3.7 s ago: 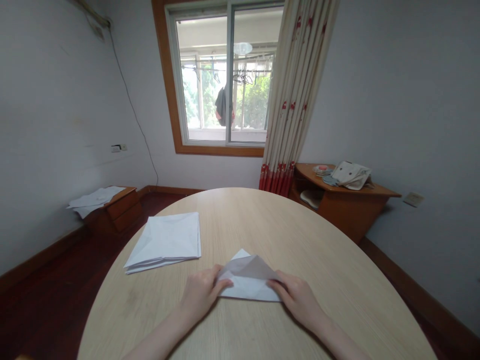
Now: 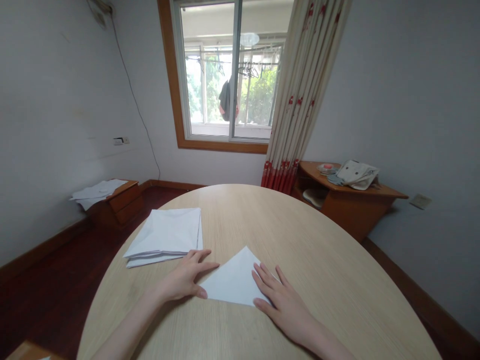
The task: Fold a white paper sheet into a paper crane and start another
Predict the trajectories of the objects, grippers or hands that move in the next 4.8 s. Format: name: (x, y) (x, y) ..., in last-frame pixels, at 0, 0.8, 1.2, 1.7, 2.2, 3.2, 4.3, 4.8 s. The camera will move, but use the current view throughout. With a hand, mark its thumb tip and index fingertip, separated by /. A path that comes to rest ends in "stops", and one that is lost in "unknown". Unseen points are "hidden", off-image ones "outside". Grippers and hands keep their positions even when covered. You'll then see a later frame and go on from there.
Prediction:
left hand: (205, 297)/(219, 265) (210, 299)/(220, 266) (229, 294)/(233, 267) (239, 293)/(246, 272) (237, 293)/(247, 276) (237, 294)/(246, 276) (233, 294)/(239, 263) (234, 290)/(240, 260)

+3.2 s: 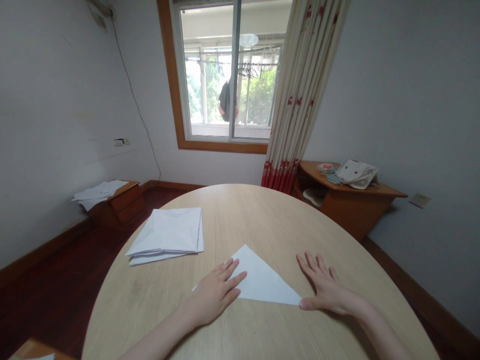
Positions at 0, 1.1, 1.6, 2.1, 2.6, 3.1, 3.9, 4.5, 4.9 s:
white square paper sheet: (251, 278) (249, 275) (250, 271) (249, 270) (247, 264) (247, 287) (245, 291) (247, 285) (246, 282)
left hand: (238, 291)/(246, 274) (234, 291)/(240, 261) (235, 287)/(240, 257) (229, 273)/(234, 252) (222, 272)/(233, 262) (232, 280)/(239, 291) (238, 291)/(243, 287) (235, 295)/(244, 281) (233, 283)/(245, 281)
right hand: (299, 306)/(298, 256) (263, 288)/(263, 262) (264, 285)/(262, 259) (275, 275)/(265, 260) (278, 279)/(267, 276) (274, 282)/(262, 279) (265, 292)/(254, 281) (263, 300)/(251, 295) (260, 304)/(248, 279)

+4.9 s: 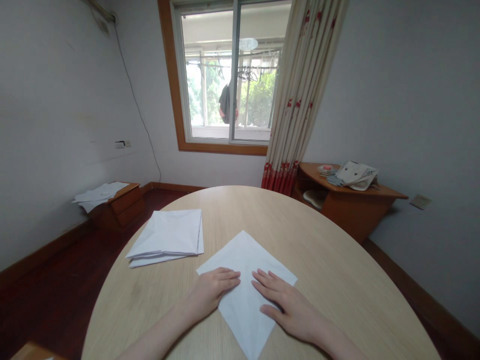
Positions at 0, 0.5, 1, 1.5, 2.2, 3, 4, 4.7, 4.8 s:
white square paper sheet: (246, 284) (247, 283) (247, 281) (247, 275) (249, 270) (249, 275) stops
left hand: (233, 286)/(245, 283) (237, 342)/(244, 285) (239, 308)/(244, 293) (237, 301)/(239, 293) (232, 279)/(232, 266) (231, 279)/(221, 271) (229, 277)/(227, 258) (232, 280)/(237, 267) (236, 284)/(240, 270)

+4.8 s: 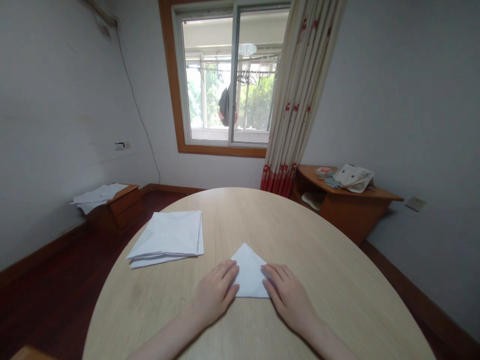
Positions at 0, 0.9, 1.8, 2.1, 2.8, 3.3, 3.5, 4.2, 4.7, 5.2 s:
left hand: (235, 284)/(240, 270) (243, 291)/(238, 268) (228, 285)/(231, 265) (222, 283)/(229, 264) (213, 273)/(228, 264) (224, 277)/(240, 266) (233, 283)/(246, 272) (235, 287)/(244, 271) stops
right hand: (266, 279)/(260, 270) (251, 291)/(249, 267) (256, 287)/(254, 266) (260, 286)/(258, 265) (269, 283)/(266, 263) (266, 283)/(264, 264) (261, 286)/(257, 267) (261, 287)/(251, 268) (276, 291)/(276, 258) (294, 294)/(292, 254)

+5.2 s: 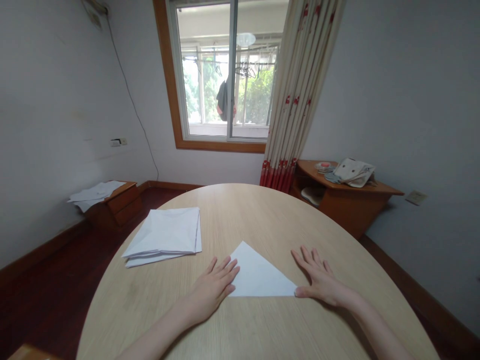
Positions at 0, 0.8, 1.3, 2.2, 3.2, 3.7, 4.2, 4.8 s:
white square paper sheet: (251, 274) (246, 266) (250, 267) (244, 268) (244, 288) (247, 284) (246, 284) (242, 282)
left hand: (233, 285)/(243, 268) (225, 275)/(233, 255) (225, 272)/(235, 257) (212, 263)/(222, 252) (219, 272)/(229, 266) (228, 287)/(239, 280) (233, 291)/(240, 275) (239, 313)/(238, 270)
right hand: (294, 291)/(293, 251) (282, 274)/(280, 251) (273, 271)/(267, 256) (285, 272)/(276, 283) (265, 309)/(255, 278) (265, 305)/(256, 276) (263, 303)/(254, 277) (263, 305)/(252, 296)

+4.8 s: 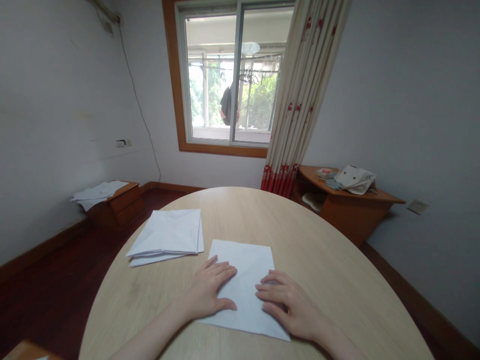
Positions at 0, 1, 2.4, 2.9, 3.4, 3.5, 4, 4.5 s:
white square paper sheet: (243, 284) (252, 286) (253, 284) (251, 282) (254, 276) (255, 274) (258, 271) (258, 267)
left hand: (239, 314)/(239, 272) (232, 284)/(234, 277) (240, 322)/(246, 290) (243, 313)/(246, 300) (243, 302)/(241, 302) (243, 301)/(240, 302) (240, 290)/(236, 296) (234, 279)/(230, 288)
right hand: (263, 307)/(252, 298) (263, 314)/(259, 324) (259, 303)/(249, 281) (257, 303)/(247, 286) (258, 309)/(244, 298) (258, 313)/(245, 298) (277, 345)/(247, 295) (264, 295)/(260, 301)

